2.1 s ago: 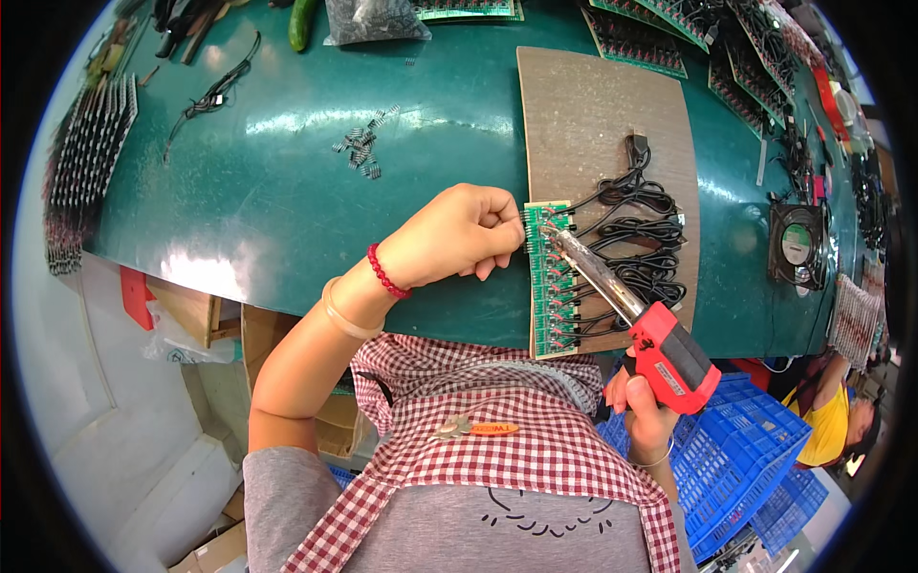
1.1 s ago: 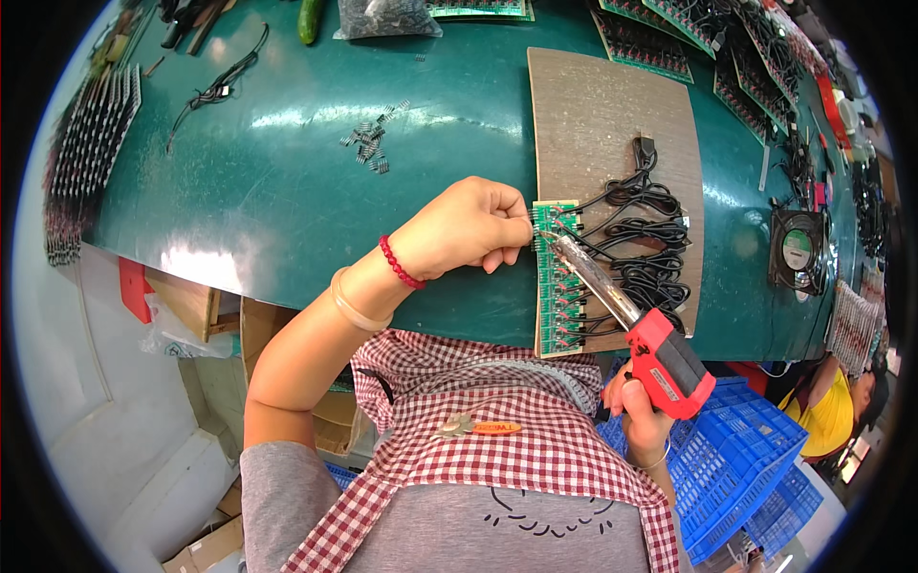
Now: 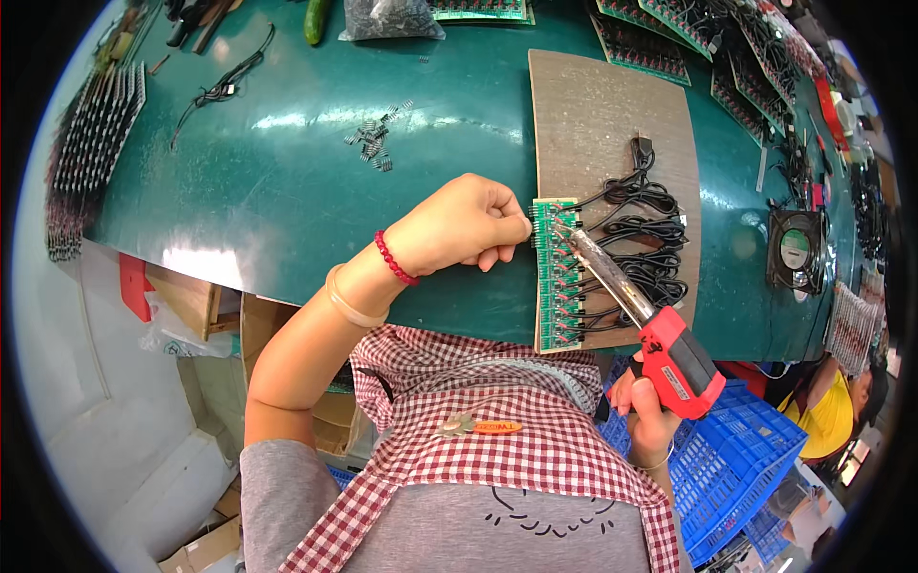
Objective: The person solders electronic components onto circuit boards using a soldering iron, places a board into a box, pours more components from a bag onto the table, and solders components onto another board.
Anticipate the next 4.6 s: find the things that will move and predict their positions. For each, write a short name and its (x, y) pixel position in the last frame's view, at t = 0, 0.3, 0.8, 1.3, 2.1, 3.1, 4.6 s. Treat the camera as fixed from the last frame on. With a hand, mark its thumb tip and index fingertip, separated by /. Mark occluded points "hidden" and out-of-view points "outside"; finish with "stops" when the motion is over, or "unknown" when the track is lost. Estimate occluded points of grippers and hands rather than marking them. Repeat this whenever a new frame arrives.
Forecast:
red soldering gun: (664, 341) (782, 375) (814, 353) (812, 396) (587, 317) (583, 305) (638, 363)
left hand: (524, 232)/(514, 242) (407, 144)/(389, 127) (379, 144)/(364, 142) (371, 137)/(358, 129) (546, 352)/(542, 334) (541, 365)/(541, 361) (530, 257)/(523, 265)
right hand: (636, 380)/(640, 351) (758, 402)/(752, 364) (806, 338)/(797, 342) (806, 384)/(798, 379) (562, 382)/(595, 322) (562, 373)/(585, 331) (609, 398)/(610, 382)

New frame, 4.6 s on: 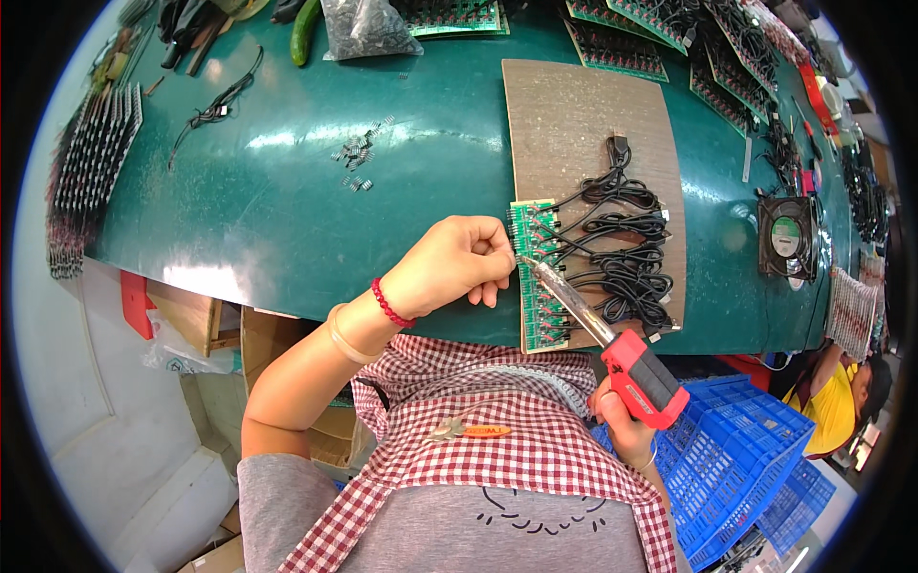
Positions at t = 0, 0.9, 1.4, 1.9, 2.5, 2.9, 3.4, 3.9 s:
red soldering gun: (628, 361) (632, 355) (633, 363) (637, 365) (672, 358) (681, 360) (634, 319) (609, 312)
left hand: (511, 262)/(505, 270) (509, 261)/(506, 267) (513, 262)/(506, 267) (514, 261)/(507, 267) (373, 172)/(356, 167) (366, 179)/(355, 174) (563, 369)/(553, 369) (542, 363)/(541, 357)
right hand: (601, 398)/(602, 382) (606, 395)/(610, 379) (606, 399)/(602, 409) (606, 402)/(607, 392) (639, 397)/(644, 358) (648, 395)/(647, 361) (571, 382)/(594, 332) (560, 377)/(569, 352)

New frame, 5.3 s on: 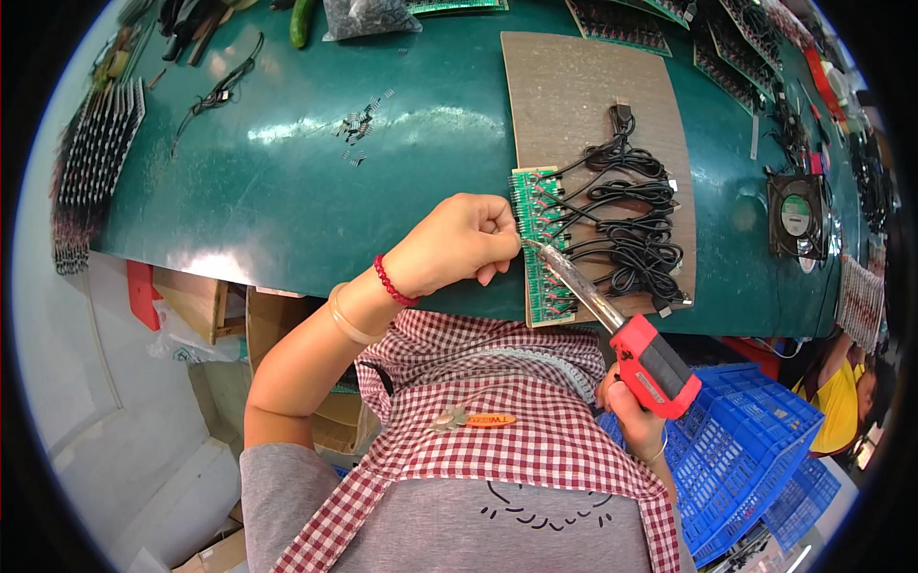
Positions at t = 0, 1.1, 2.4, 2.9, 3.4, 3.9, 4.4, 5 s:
red soldering gun: (640, 347) (644, 352) (693, 342) (641, 296) (606, 294) (659, 354) (641, 353) (642, 355)
right hand: (611, 387)/(608, 381) (613, 389)/(610, 400) (658, 379)/(658, 344) (576, 367)/(601, 309) (566, 355)/(579, 332) (633, 398)/(634, 358) (615, 395)/(612, 379) (615, 399)/(619, 369)

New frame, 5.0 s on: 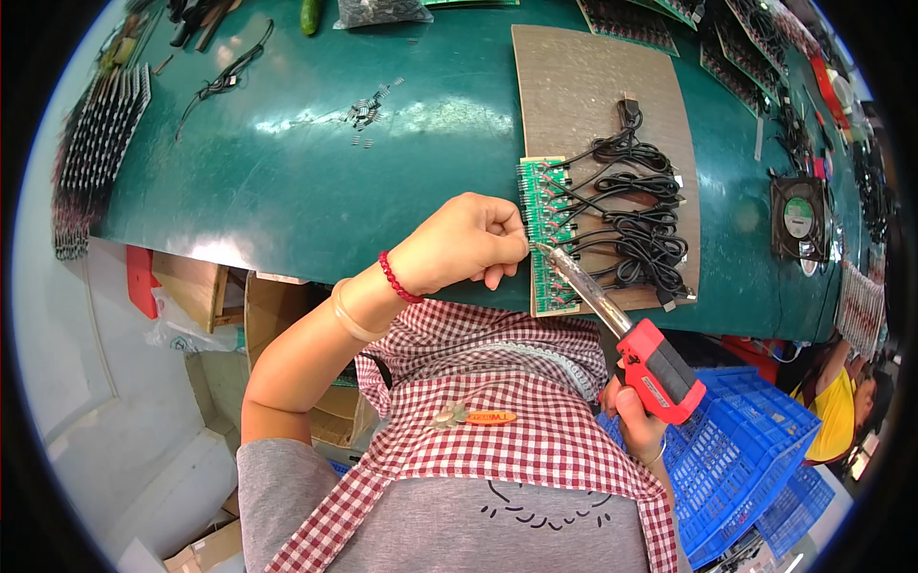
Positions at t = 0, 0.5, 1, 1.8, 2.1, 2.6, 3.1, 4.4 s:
red soldering gun: (645, 351) (661, 359) (685, 349) (699, 346) (649, 299) (642, 292) (645, 295) (643, 362)
small black electronic component: hidden hidden hidden (368, 144) (438, 210) (573, 351) (556, 324) (530, 260)
left hand: (525, 249)/(517, 255) (525, 249)/(516, 254) (363, 139)/(345, 133) (391, 148)/(386, 154) (568, 346)/(559, 341) (563, 355)/(560, 348) (542, 320)/(541, 319) (521, 265)/(518, 269)
right hand: (618, 395)/(621, 364) (626, 399)/(620, 385) (652, 389)/(652, 348) (660, 388)/(660, 340) (578, 369)/(607, 309) (578, 360)/(588, 333) (589, 355)/(606, 314) (607, 400)/(608, 398)

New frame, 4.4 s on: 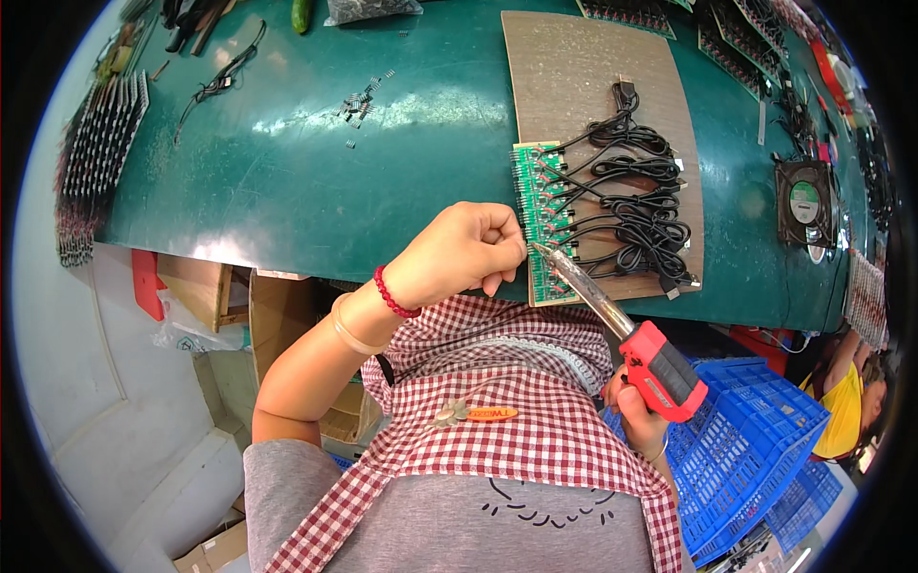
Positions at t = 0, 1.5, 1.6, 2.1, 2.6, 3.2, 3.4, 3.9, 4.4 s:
red soldering gun: (648, 352) (676, 320) (690, 288) (702, 252) (708, 280) (602, 258) (588, 273) (688, 315) (654, 347)
left hand: (518, 254)/(515, 258) (518, 237)/(507, 250) (498, 233)/(485, 243) (367, 134)/(360, 124) (350, 132)/(344, 131) (561, 300)/(555, 297) (547, 331)/(543, 324) (510, 262)/(505, 270) (515, 248)/(511, 254)
right hand: (611, 392)/(612, 390) (645, 361)/(639, 342) (665, 325)/(656, 292) (680, 284)/(669, 261) (676, 313)/(679, 277) (576, 320)/(600, 276) (566, 337)/(594, 292) (651, 361)/(636, 357) (630, 389)/(629, 357)

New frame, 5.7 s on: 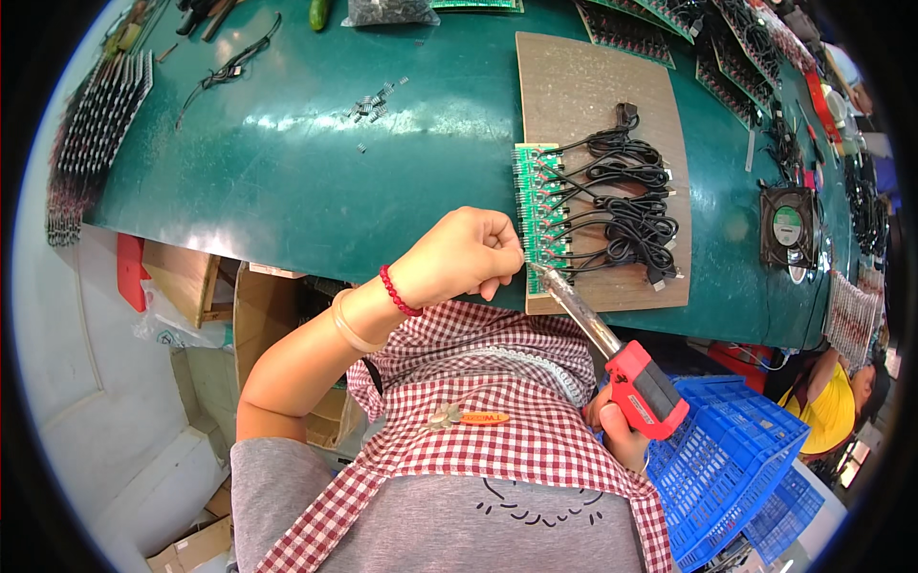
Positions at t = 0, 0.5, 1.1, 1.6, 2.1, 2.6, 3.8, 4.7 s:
red soldering gun: (633, 371) (640, 368) (668, 368) (654, 350) (629, 282) (594, 275) (642, 367) (629, 373)
left hand: (519, 260)/(511, 265) (519, 260)/(511, 265) (404, 142)/(392, 131) (357, 163)/(348, 157) (565, 331)/(562, 325) (557, 328)/(556, 321) (514, 270)/(507, 282) (518, 275)/(510, 280)
right hand: (594, 411)/(594, 406) (608, 405)/(615, 375) (634, 401)/(636, 369) (621, 382)/(617, 379) (578, 338)/(583, 322) (569, 340)/(590, 304) (624, 406)/(615, 389) (599, 411)/(596, 404)

